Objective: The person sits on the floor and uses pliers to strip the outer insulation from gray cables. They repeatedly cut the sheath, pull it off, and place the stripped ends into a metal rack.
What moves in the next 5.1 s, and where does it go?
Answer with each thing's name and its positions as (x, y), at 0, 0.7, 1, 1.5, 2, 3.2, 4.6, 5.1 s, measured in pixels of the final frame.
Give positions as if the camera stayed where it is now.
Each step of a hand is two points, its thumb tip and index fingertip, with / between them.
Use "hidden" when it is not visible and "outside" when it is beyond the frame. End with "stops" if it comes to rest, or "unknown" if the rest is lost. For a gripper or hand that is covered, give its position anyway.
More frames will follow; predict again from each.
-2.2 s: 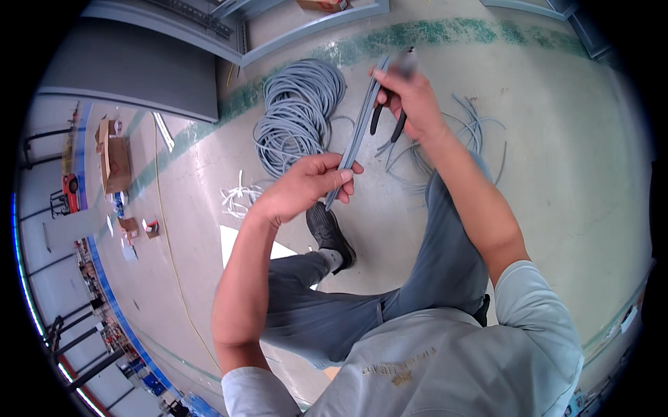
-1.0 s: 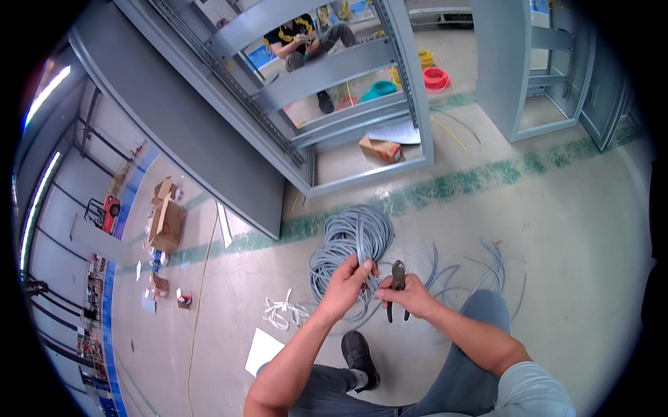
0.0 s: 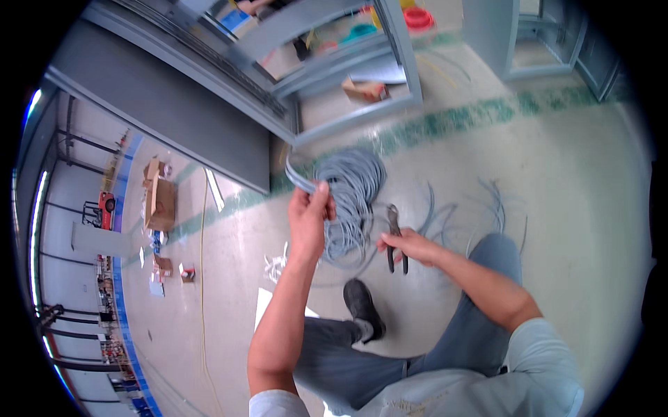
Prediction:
black-handled cutting pliers: (396, 235) (368, 247) (368, 249) (370, 248) (371, 247) (418, 204) (383, 232) (408, 191)
bundle of short gray cable pieces: (299, 179) (317, 198) (316, 206) (320, 209) (322, 211) (286, 210) (305, 197) (361, 196)
left hand: (325, 184)/(326, 190) (347, 211)/(346, 211) (349, 222)/(348, 221) (351, 225)/(349, 224) (352, 225)/(352, 225) (299, 221)/(312, 221) (306, 209)/(318, 213) (354, 215)/(365, 215)
right hand: (383, 234)/(380, 248) (367, 263)/(354, 250) (366, 265)/(356, 257) (365, 262)/(356, 254) (361, 252)/(356, 249) (420, 211)/(420, 208) (378, 241)/(374, 243) (391, 180)/(385, 189)

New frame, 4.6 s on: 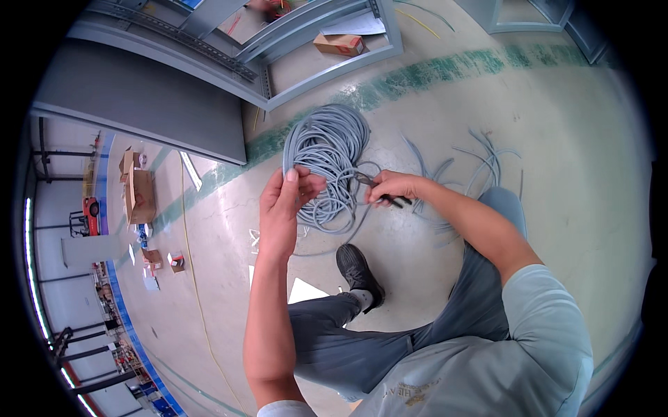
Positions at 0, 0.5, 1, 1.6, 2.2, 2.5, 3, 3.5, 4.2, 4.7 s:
black-handled cutting pliers: (379, 189) (409, 142) (420, 130) (437, 116) (441, 109) (440, 110) (437, 112) (433, 118) (373, 185) (368, 193)
bundle of short gray cable pieces: (289, 156) (354, 150) (384, 153) (396, 151) (393, 146) (392, 153) (389, 163) (372, 175) (325, 161) (343, 162)
left hand: (291, 170)/(306, 173) (349, 172)/(361, 171) (365, 192)/(371, 194) (360, 200)/(365, 206) (358, 200)/(366, 204) (361, 203)/(369, 208) (364, 211)/(370, 213) (364, 196)/(370, 202) (327, 169)/(339, 172) (341, 166)/(355, 170)
right hand: (374, 199)/(369, 201) (389, 130)/(382, 140) (407, 124)/(391, 102) (424, 113)/(415, 102) (421, 105)/(419, 97) (420, 106)/(419, 97) (417, 106)/(417, 99) (417, 110)/(415, 104) (372, 192)/(367, 185) (381, 195)/(361, 191)

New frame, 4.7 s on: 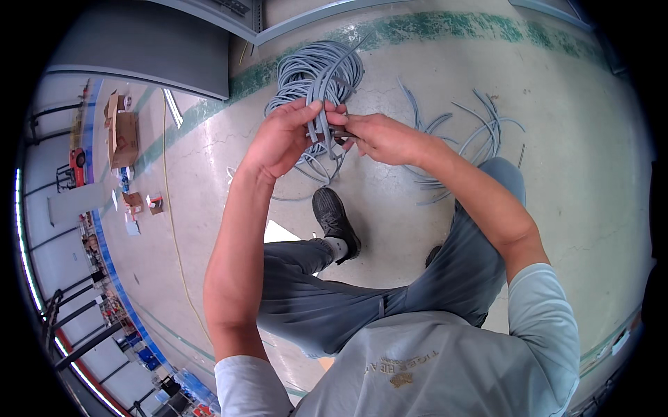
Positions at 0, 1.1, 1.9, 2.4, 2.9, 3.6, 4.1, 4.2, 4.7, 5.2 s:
black-handled cutting pliers: (347, 134) (349, 146) (362, 151) (375, 133) (407, 97) (423, 103) (425, 98) (413, 99) (405, 105) (356, 130)
bundle of short gray cable pieces: (318, 96) (326, 112) (345, 111) (324, 95) (383, 99) (402, 110) (417, 121) stops
single short gray cable piece: hidden hidden hidden hidden hidden (415, 90) (412, 102) (401, 104) (399, 110) (313, 83)
free end of long coiled gray cable: (292, 199) (292, 199) (292, 199) (292, 199) (292, 199) (292, 199) (292, 199) (278, 198) (283, 187) (317, 45)
left hand: (315, 100)/(331, 106) (328, 115)/(337, 122) (344, 122)/(351, 128) (327, 104)/(337, 112) (383, 116)/(389, 124) (404, 126)/(395, 116) (323, 179)/(322, 181) (307, 188)/(306, 191) (304, 172)/(304, 175) (297, 78)/(304, 77)
right hand: (361, 138)/(338, 132) (364, 150)/(333, 132) (356, 157)/(360, 146) (366, 146)/(365, 138) (382, 90)/(393, 97) (404, 107)/(416, 111) (404, 100)/(418, 105) (392, 101)/(405, 106) (386, 113)/(398, 117) (347, 141)/(345, 132)

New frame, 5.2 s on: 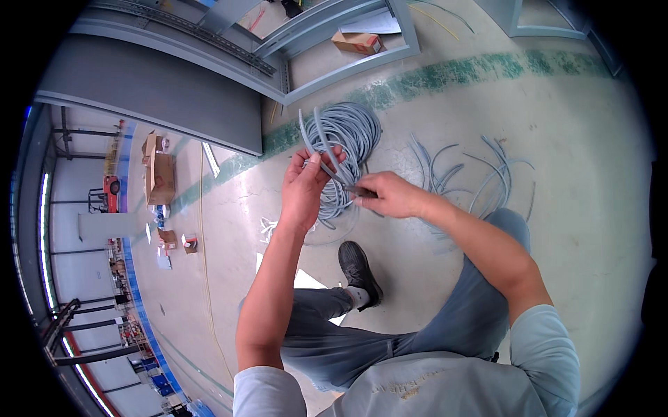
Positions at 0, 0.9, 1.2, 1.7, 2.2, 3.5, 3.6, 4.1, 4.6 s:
black-handled cutting pliers: (368, 193) (397, 150) (401, 149) (413, 145) (451, 119) (358, 341) (360, 343) (353, 315) (367, 238)
single short gray cable piece: (329, 154) (368, 170) (374, 172) (380, 173) (402, 153) (343, 278) (341, 281) (343, 288) (342, 293)
free end of long coiled gray cable: (311, 151) (376, 164) (386, 166) (389, 174) (399, 157) (335, 269) (333, 267) (298, 227) (325, 241)
left hand: (315, 151)/(321, 150) (364, 185)/(373, 174) (369, 189)/(379, 178) (379, 199)/(384, 194) (377, 203)/(375, 202) (342, 226)/(349, 227) (338, 228)/(348, 228) (339, 235)/(346, 233) (331, 237)/(341, 241)
right hand: (360, 203)/(359, 195) (372, 150)/(365, 149) (376, 150)/(369, 151) (387, 141)/(386, 147) (434, 100)/(423, 105) (365, 338)/(361, 331) (368, 342)/(359, 334) (354, 332)/(337, 322) (367, 246)/(375, 245)

